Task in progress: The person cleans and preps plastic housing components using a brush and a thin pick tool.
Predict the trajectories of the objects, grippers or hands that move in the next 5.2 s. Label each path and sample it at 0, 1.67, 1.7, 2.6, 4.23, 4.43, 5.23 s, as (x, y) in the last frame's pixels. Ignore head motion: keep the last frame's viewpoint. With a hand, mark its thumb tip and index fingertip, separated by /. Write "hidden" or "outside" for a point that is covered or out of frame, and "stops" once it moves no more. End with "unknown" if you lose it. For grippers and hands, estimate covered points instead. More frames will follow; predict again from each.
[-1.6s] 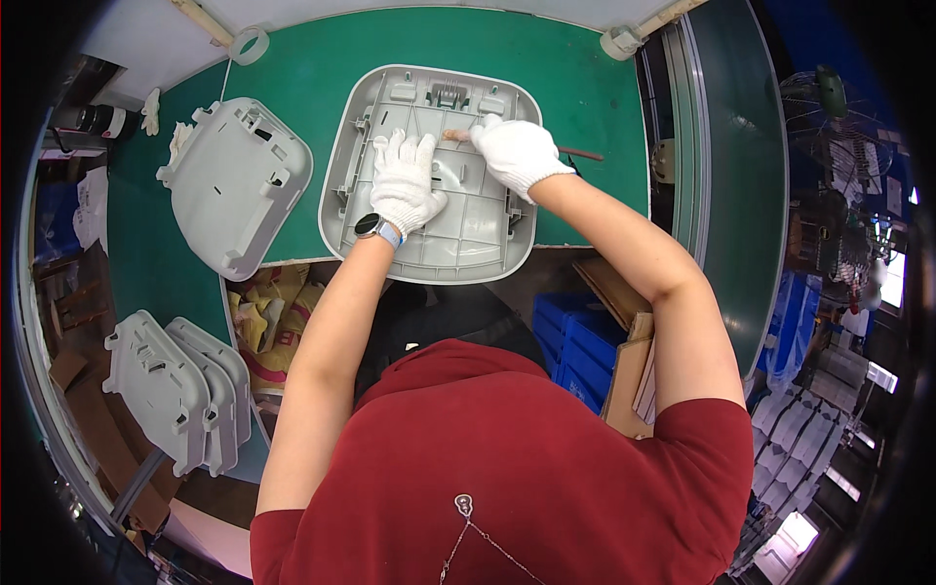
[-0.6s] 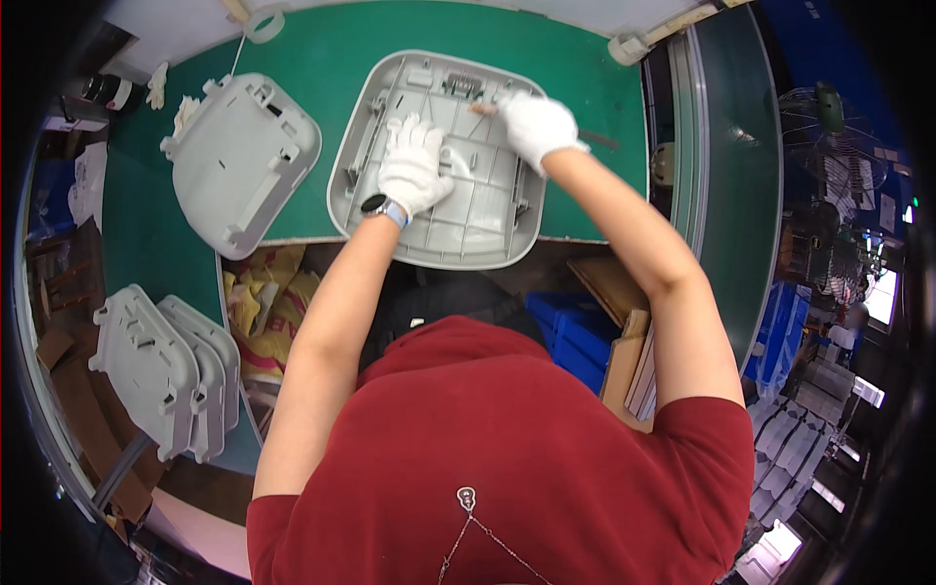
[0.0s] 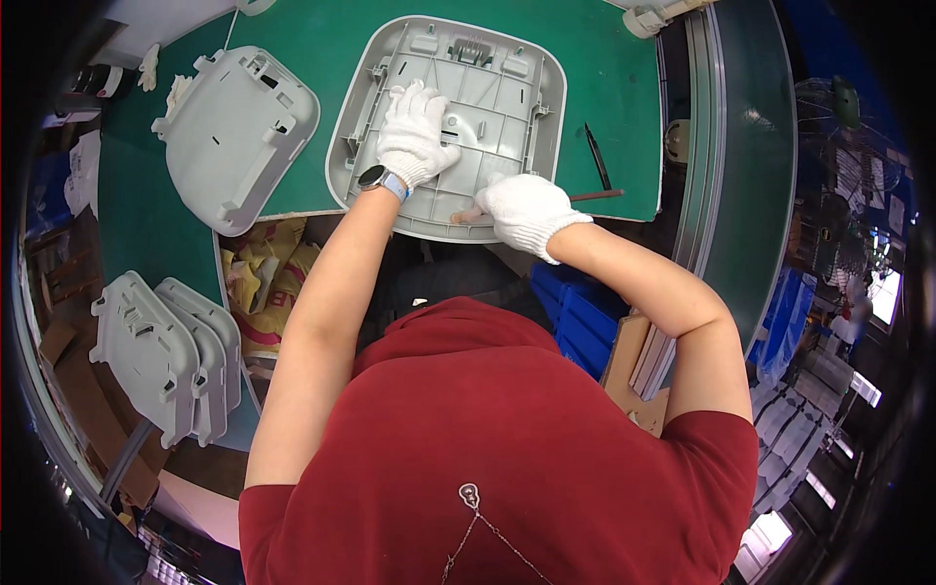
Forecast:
thin-handled brush with pink tip: (535, 205) (548, 98) stops
right hand: (471, 221)/(475, 215) (531, 89)/(538, 77) (530, 88)/(537, 76) (527, 88)/(534, 80) stops

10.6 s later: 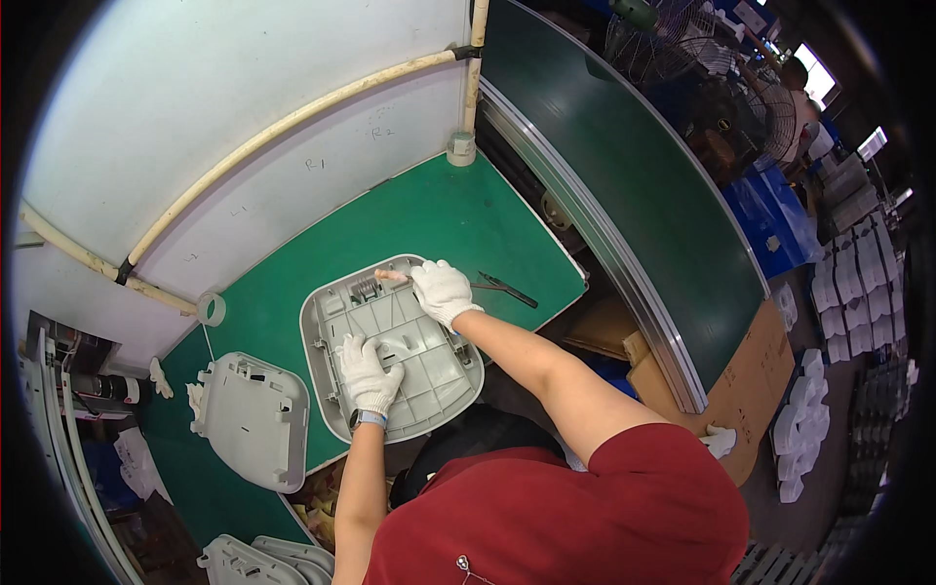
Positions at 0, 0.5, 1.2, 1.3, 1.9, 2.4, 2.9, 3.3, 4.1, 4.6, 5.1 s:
thin-handled brush with pink tip: (436, 281) (437, 280) (437, 283) (437, 283) (437, 286) (436, 279) (438, 279) (436, 280) (373, 336) (379, 335) (400, 316)
left hand: (396, 368)/(374, 342) (396, 367)/(375, 342) (396, 368)/(375, 343) (396, 368)/(374, 343) (398, 371)/(377, 348) (391, 383)/(363, 354) (369, 465)/(350, 435) (399, 457)/(385, 423) (427, 427)/(420, 414) stops
right hand: (416, 285)/(419, 282) (417, 286)/(418, 280) (417, 285)/(420, 280) (417, 286)/(420, 281) (418, 291)/(420, 287) (419, 282)/(419, 274) (422, 284)/(425, 277) (418, 286)/(417, 272) (361, 326)/(336, 309) (368, 326)/(340, 307) (386, 313)/(363, 291)

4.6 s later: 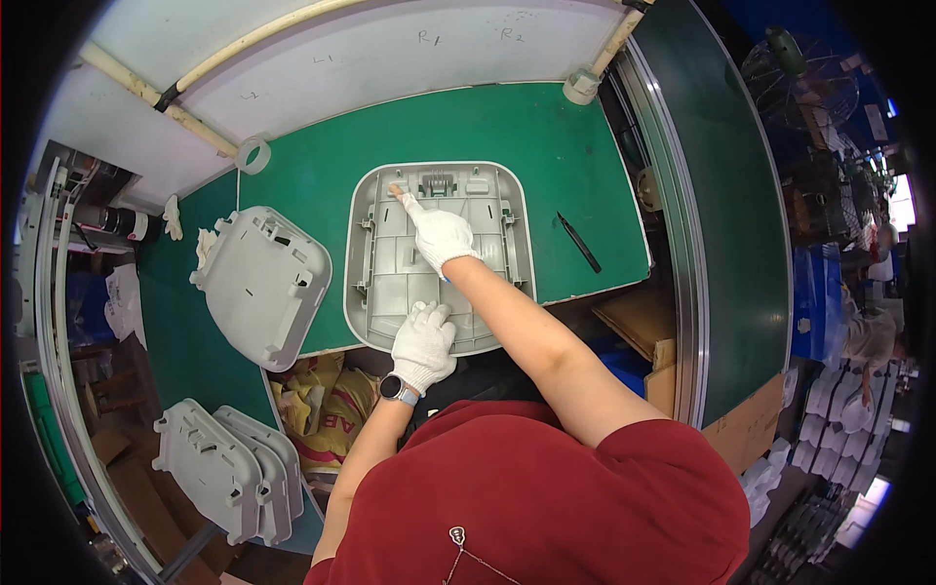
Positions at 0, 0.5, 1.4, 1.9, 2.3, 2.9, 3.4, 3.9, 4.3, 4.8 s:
gray plastic housing: (439, 260) (436, 259) (458, 276) (444, 273) (433, 269) (389, 248) (392, 273) (444, 250) (461, 244) (458, 231)
thin-handled brush with pink tip: (433, 235) (465, 225) (572, 229) (569, 236) (561, 220) (538, 225) (541, 233) (544, 240) (547, 245) (608, 212)
left hand: (445, 352)/(446, 334) (448, 348)/(446, 332) (393, 344)/(367, 304) (389, 357)/(367, 325) (389, 359)/(358, 322) (312, 328)/(326, 317) (278, 326)/(304, 306) (335, 333)/(357, 306) (349, 317)/(371, 295) (344, 308)/(364, 283)
right hand: (425, 223)/(403, 192) (452, 216)/(436, 185) (564, 243)/(555, 214) (562, 241)/(551, 217) (556, 231)/(546, 207) (531, 235)/(539, 209) (531, 217)/(491, 208) (556, 177)/(515, 174) (553, 248)/(563, 230) (609, 242)/(606, 223)

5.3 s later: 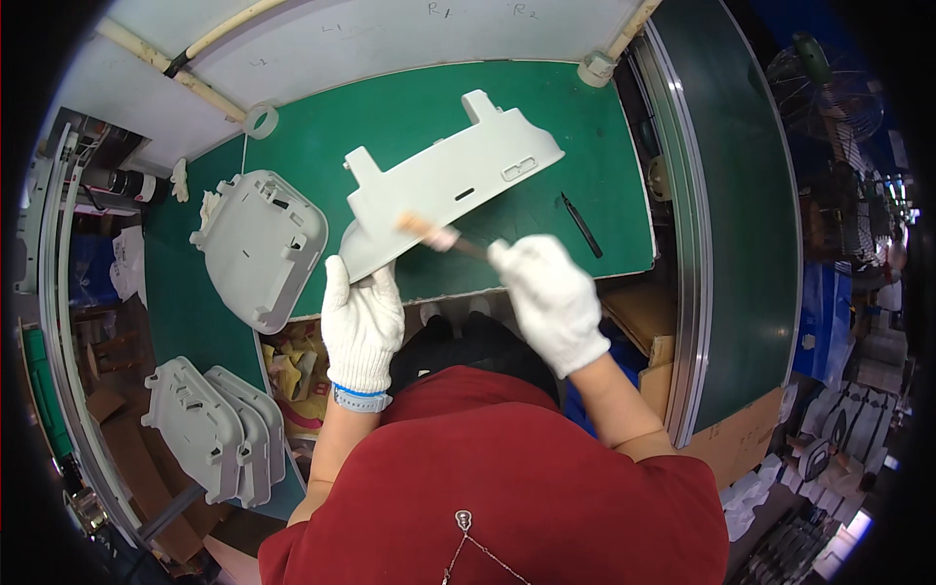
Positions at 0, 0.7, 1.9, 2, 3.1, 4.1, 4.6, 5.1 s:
gray plastic housing: (443, 183) (441, 173) (440, 176) (440, 176) (447, 184) (442, 247) (411, 240) (224, 268)
thin-handled brush with pink tip: (505, 263) (486, 277) (481, 265) (481, 265) (599, 191) (547, 217) stops
left hand: (326, 260)/(353, 233) (328, 261)/(354, 239) (331, 255)/(358, 227) (332, 255)/(358, 227) (330, 258)/(354, 233) (394, 321)/(382, 292) (375, 319)/(340, 296) (224, 346)/(220, 343)
right hand: (511, 270)/(496, 253) (492, 283)/(476, 264) (492, 278)/(476, 256) (492, 278)/(476, 256) (595, 207)/(593, 191) (542, 248)/(530, 244) (506, 266)/(497, 244) (281, 241)/(286, 211)

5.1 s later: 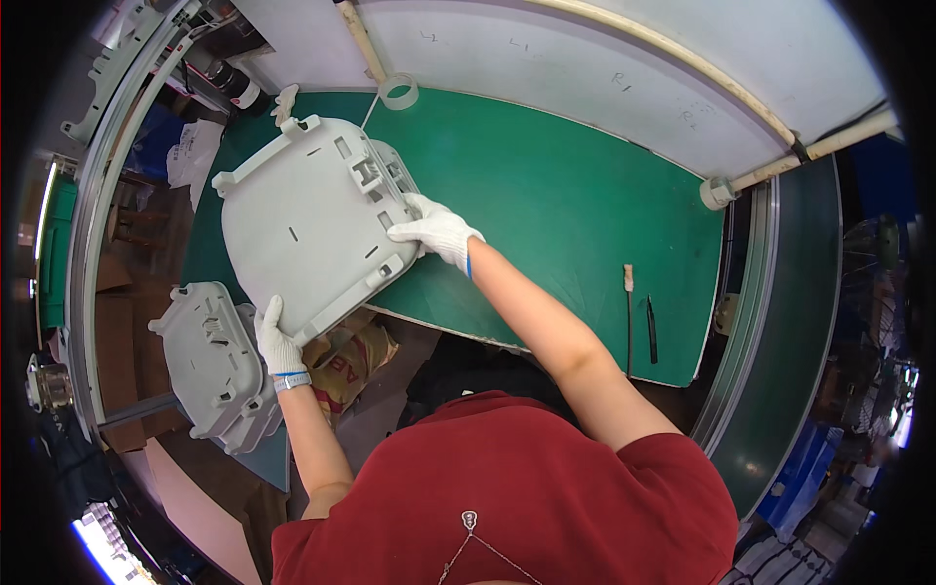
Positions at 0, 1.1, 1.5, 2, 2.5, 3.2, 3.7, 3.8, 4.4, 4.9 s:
gray plastic housing: (314, 227) (329, 211) (319, 210) stops
gray plastic housing: (205, 354) (205, 354) (205, 354) (206, 360) (205, 355) (198, 220) (511, 266) (520, 270) (530, 270) (532, 270)
left hand: (279, 300)/(272, 292) (281, 274)/(284, 275) (287, 324)/(254, 309) (235, 422)/(207, 403) (235, 420)/(209, 392) (118, 370)/(101, 340) (438, 249)/(448, 246) (450, 245)/(457, 245) (469, 230)/(456, 188) (471, 231)/(461, 190)
right hand: (391, 234)/(401, 201) (387, 211)/(408, 190) (443, 224)/(454, 202) (528, 262)/(529, 236) (539, 308)/(535, 285) (603, 333)/(613, 315) (609, 353)/(624, 334) (609, 351)/(622, 332) (600, 292)/(622, 273) (603, 293)/(622, 277)

